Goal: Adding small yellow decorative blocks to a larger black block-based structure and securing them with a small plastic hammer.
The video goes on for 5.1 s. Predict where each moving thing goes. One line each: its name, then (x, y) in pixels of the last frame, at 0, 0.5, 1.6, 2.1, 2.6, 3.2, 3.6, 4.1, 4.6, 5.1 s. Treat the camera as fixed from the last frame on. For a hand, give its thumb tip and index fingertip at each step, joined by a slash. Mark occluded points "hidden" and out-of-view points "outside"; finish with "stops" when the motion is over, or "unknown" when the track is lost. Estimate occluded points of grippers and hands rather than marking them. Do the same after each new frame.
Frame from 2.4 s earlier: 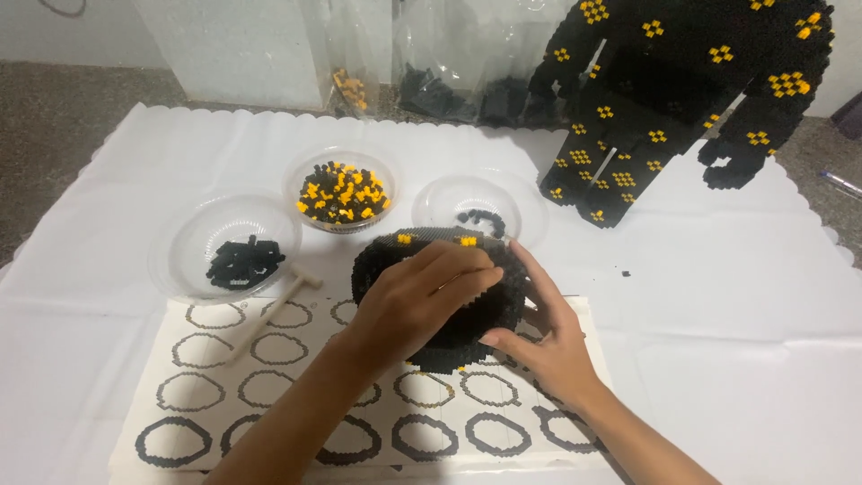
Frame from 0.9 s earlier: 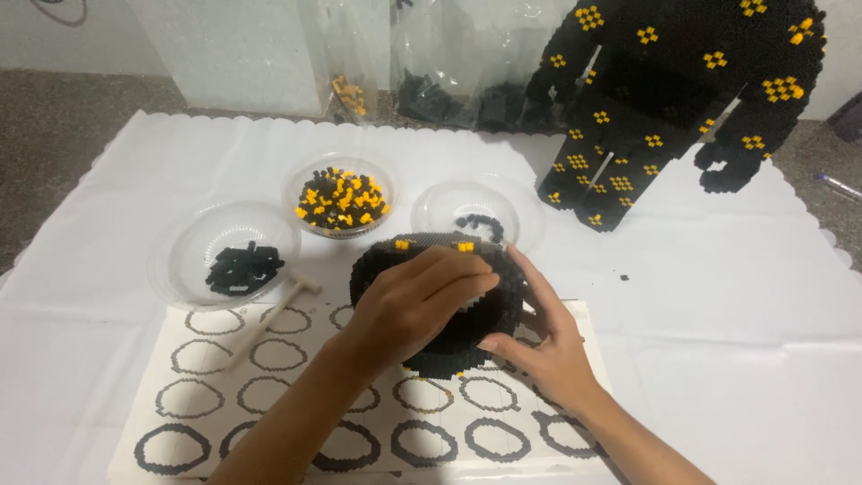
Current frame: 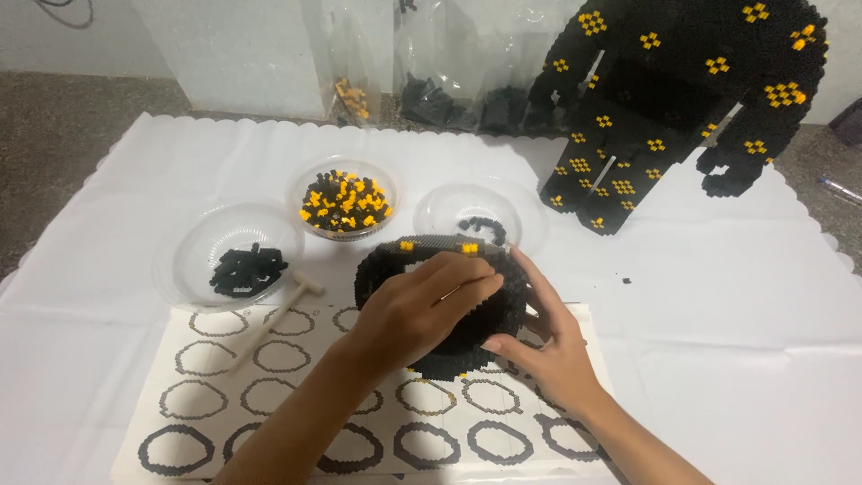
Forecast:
left hand: (484, 282)/(493, 282) (486, 279)/(494, 283) (478, 277)/(492, 282) (480, 278)/(495, 283) (488, 277)/(497, 283) (496, 294)/(481, 284) stops

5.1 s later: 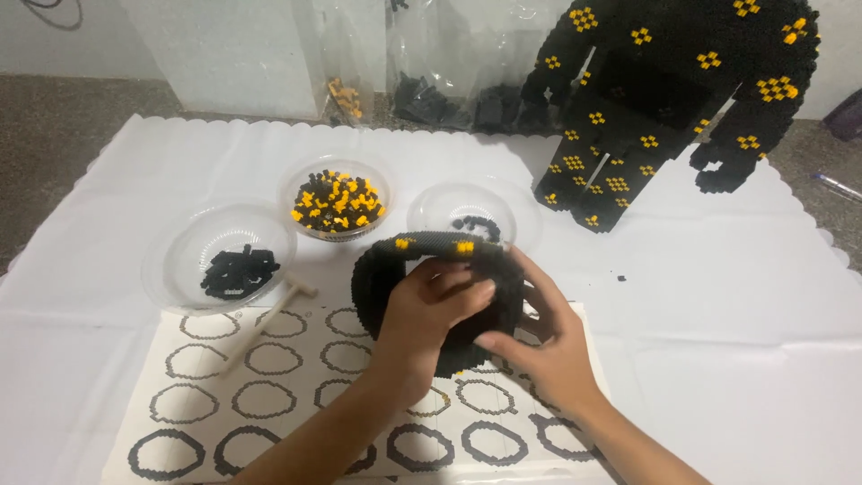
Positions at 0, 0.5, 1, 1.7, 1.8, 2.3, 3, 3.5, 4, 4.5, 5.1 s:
hollow round black block structure with yellow accents: (438, 303) (437, 303) (447, 300) (458, 290) (459, 289) (455, 290) (440, 289) stops
left hand: (489, 287)/(481, 268) (489, 273)/(475, 267) (443, 267)/(450, 256) (361, 226)/(381, 229) (350, 270)/(367, 265) (376, 371)/(393, 276) (374, 302)/(388, 239) (377, 303)/(392, 240) (377, 304)/(390, 239) (382, 294)/(394, 236) (382, 304)/(393, 238)
right hand: (478, 336)/(509, 251) (479, 330)/(505, 248) (480, 328)/(513, 243) (496, 305)/(527, 235) (498, 303)/(529, 233) (495, 304)/(528, 235) (484, 316)/(519, 241) (470, 324)/(510, 236) (474, 323)/(511, 237) (504, 295)/(511, 233) (507, 292)/(509, 238)

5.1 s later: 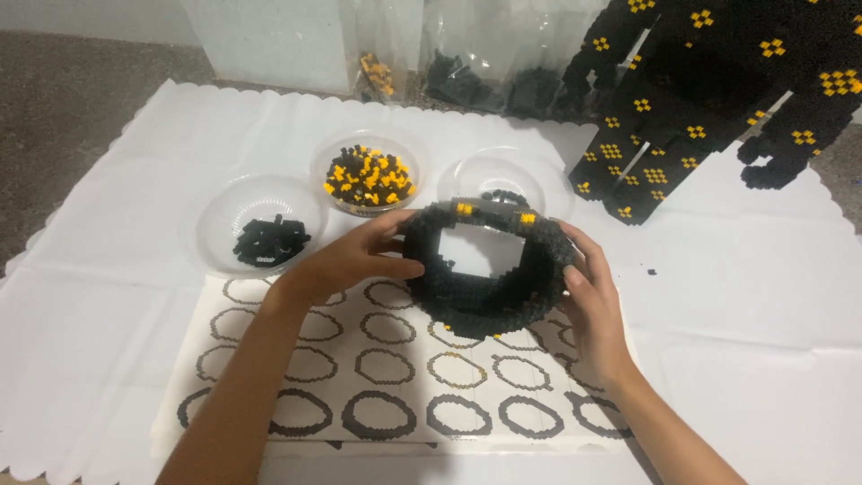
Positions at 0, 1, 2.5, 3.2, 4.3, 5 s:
left hand: (431, 276)/(436, 214) (429, 288)/(439, 223) (431, 291)/(442, 223) (432, 293)/(442, 226) (352, 174)/(387, 180) (360, 178)/(377, 170)
right hand: (562, 269)/(556, 219) (570, 270)/(562, 224) (568, 272)/(560, 220) (565, 269)/(561, 221) (556, 278)/(557, 229) (550, 285)/(554, 231)

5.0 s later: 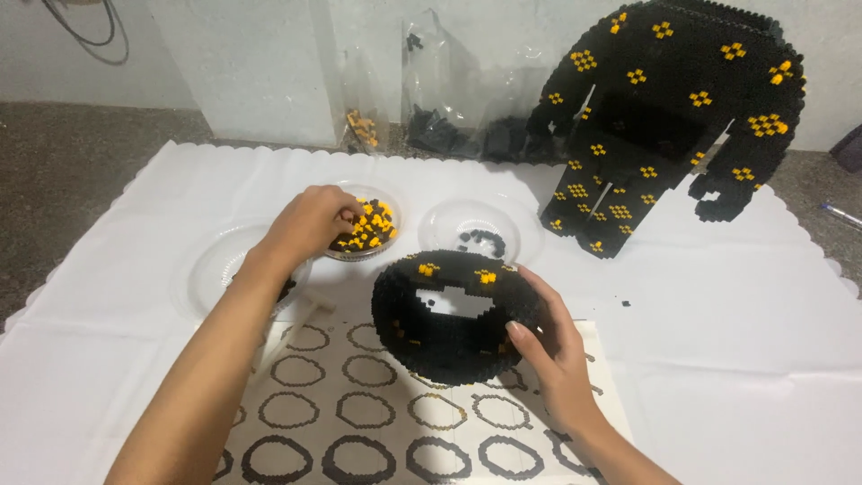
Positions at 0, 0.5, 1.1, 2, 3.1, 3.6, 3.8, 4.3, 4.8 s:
left hand: (342, 227)/(358, 219) (489, 273)/(507, 269) (511, 302)/(500, 301) (494, 286)/(514, 293) (481, 283)/(484, 290) (464, 277)/(479, 294) (469, 277)/(482, 292) (469, 279)/(485, 292) (469, 274)/(496, 283)
right hand: (513, 323)/(517, 271) (509, 324)/(515, 269) (500, 331)/(518, 263) (502, 323)/(518, 262) (487, 338)/(520, 256) stops

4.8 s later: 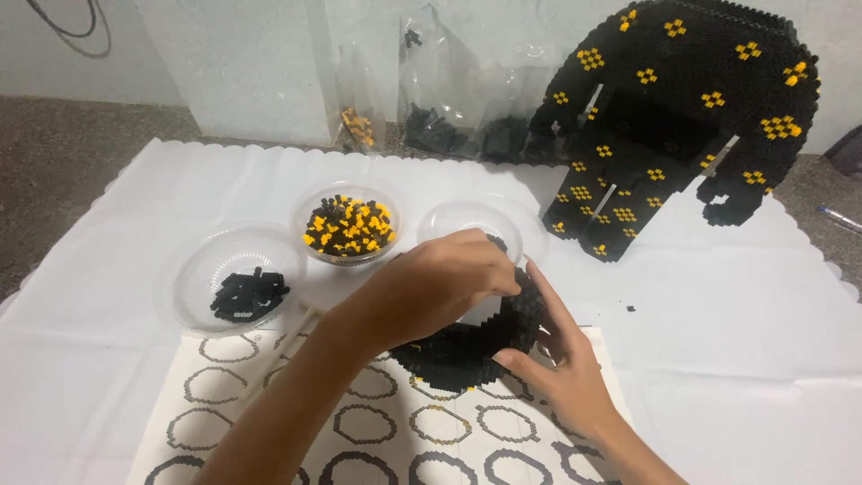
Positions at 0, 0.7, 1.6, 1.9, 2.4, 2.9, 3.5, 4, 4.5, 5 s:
left hand: (477, 282)/(507, 291) (502, 293)/(515, 295) (501, 287)/(515, 290) (504, 288)/(517, 290) (500, 285)/(515, 290) (494, 286)/(515, 294) (484, 287)/(512, 293) (501, 285)/(517, 295) (505, 287)/(513, 295) (510, 284)/(513, 290)

